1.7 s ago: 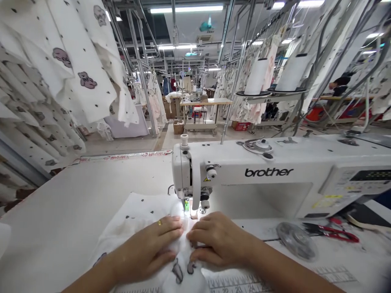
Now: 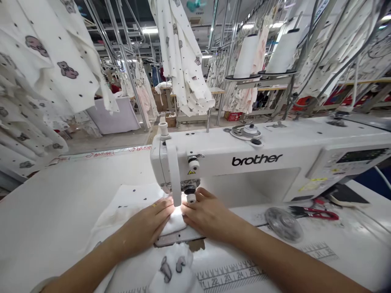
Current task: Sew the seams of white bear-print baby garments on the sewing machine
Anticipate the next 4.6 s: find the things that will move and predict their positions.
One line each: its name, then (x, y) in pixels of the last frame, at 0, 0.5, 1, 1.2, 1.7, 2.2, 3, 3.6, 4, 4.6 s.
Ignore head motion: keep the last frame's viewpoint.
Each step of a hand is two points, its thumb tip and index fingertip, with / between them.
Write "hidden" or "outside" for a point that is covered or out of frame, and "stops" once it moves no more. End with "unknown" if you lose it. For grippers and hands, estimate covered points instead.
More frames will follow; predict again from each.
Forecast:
small white bear-print garment panel: (134, 220) (139, 217) (135, 215) (137, 215) (131, 213) (132, 207) (129, 212) (130, 225) (116, 243) (109, 234)
left hand: (165, 218)/(178, 208) (164, 217)/(179, 211) (164, 214)/(178, 213) (167, 219)/(182, 217) (162, 214)/(180, 212) (162, 207)/(178, 203) (159, 207)/(175, 200) (158, 206)/(176, 199) (143, 186)/(148, 178) (157, 224)/(153, 226)
right hand: (184, 215)/(190, 219) (184, 217)/(189, 213) (184, 216)/(188, 210) (184, 223)/(185, 218) (184, 221)/(182, 219) (183, 220)/(184, 213) (182, 218)/(185, 219) (176, 250)/(172, 235) (172, 258)/(177, 249) (184, 285)/(186, 260)

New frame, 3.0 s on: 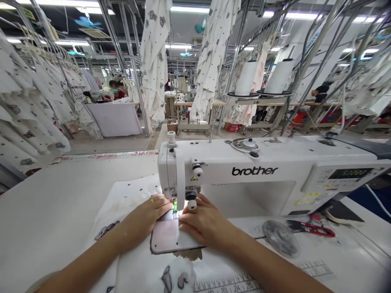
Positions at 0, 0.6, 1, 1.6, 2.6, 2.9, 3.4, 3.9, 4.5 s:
small white bear-print garment panel: (128, 216) (129, 229) (113, 247) (108, 236) (115, 228) (115, 228) (118, 227) (118, 224) (117, 223)
left hand: (158, 213)/(174, 207) (157, 212)/(175, 206) (143, 190)/(148, 183) (155, 229)/(152, 231) (161, 230)/(179, 215) (162, 231)/(179, 216) (160, 230)/(178, 217) (160, 218)/(177, 215) (159, 220)/(175, 214)
right hand: (181, 226)/(184, 227) (174, 257)/(170, 242) (170, 265)/(174, 257) outside/(183, 269) (181, 226)/(180, 225) (181, 228)/(181, 226) (181, 233)/(182, 233) (182, 224)/(186, 223) (180, 226)/(181, 222)

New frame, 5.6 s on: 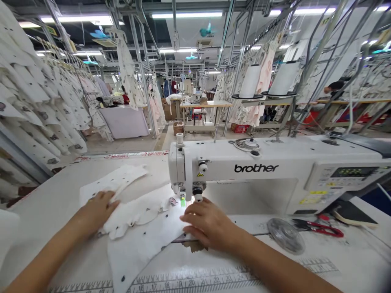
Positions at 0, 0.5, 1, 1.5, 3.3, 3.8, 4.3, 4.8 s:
small white bear-print garment panel: (134, 218) (151, 234) (141, 234) (140, 237) (150, 260) (144, 283) stops
right hand: (185, 230)/(180, 222) (178, 255)/(171, 228) (181, 237)/(182, 233) (185, 231)/(183, 226) (185, 232)/(180, 228) (182, 236)/(171, 226) unknown

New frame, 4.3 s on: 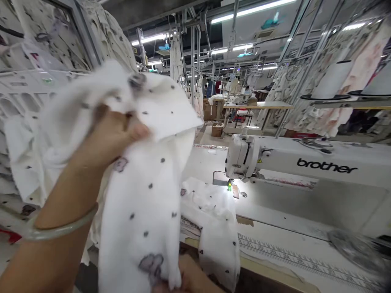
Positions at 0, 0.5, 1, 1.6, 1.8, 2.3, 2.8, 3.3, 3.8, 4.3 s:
large white bear-print baby garment: (141, 179) (164, 197) (180, 193) (179, 188) (183, 188) (185, 187) (184, 179) (184, 181) stops
left hand: (143, 118)/(140, 115) (190, 173)/(193, 167) unknown
right hand: outside/(146, 251) (196, 217)/(193, 183) (224, 218)/(210, 201) (238, 208)/(226, 197) (231, 203)/(218, 194) (235, 208)/(231, 205) (236, 215)/(231, 216) (235, 209)/(233, 207) (234, 209)/(236, 211) (234, 209)/(234, 208)

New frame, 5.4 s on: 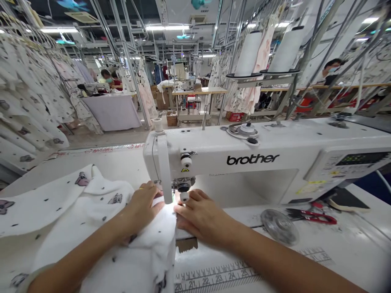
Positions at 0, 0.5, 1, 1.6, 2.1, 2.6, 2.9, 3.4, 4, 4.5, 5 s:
large white bear-print baby garment: (98, 228) (83, 244) (80, 235) (94, 235) (99, 233) (95, 230) (100, 227) (99, 226) (97, 225) (102, 219) (102, 219)
left hand: (159, 200)/(161, 199) (137, 275)/(157, 254) (124, 276)/(143, 272) (159, 258)/(172, 238) (163, 261)/(179, 239) (167, 216)/(176, 208) (170, 272)/(173, 229) (143, 227)/(155, 221) (153, 231)/(166, 223) (158, 234)/(167, 229) (155, 237)/(174, 232)
right hand: (178, 224)/(177, 213) outside/(175, 282) (168, 284)/(176, 274) (171, 276)/(182, 283) (170, 282)/(180, 283) (175, 235)/(180, 241) (174, 267)/(184, 267) (182, 275)/(188, 269) (176, 233)/(170, 237) (183, 248)/(188, 248) (184, 250)/(192, 250)

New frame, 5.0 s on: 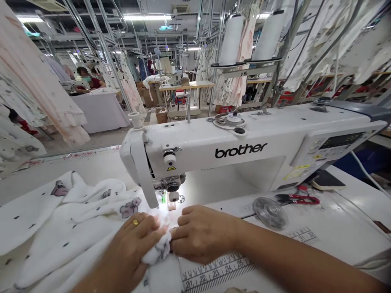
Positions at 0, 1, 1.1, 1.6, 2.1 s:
large white bear-print baby garment: (82, 232) (90, 230) (89, 231) (82, 234) (80, 233)
left hand: (147, 241)/(167, 233) (149, 230)/(166, 225) (148, 231)/(166, 226) (148, 237)/(155, 236) (143, 237)/(169, 221)
right hand: (179, 250)/(187, 248) (174, 242)/(183, 238) (174, 237)/(183, 237) (166, 233)/(166, 230) (169, 228)/(172, 232)

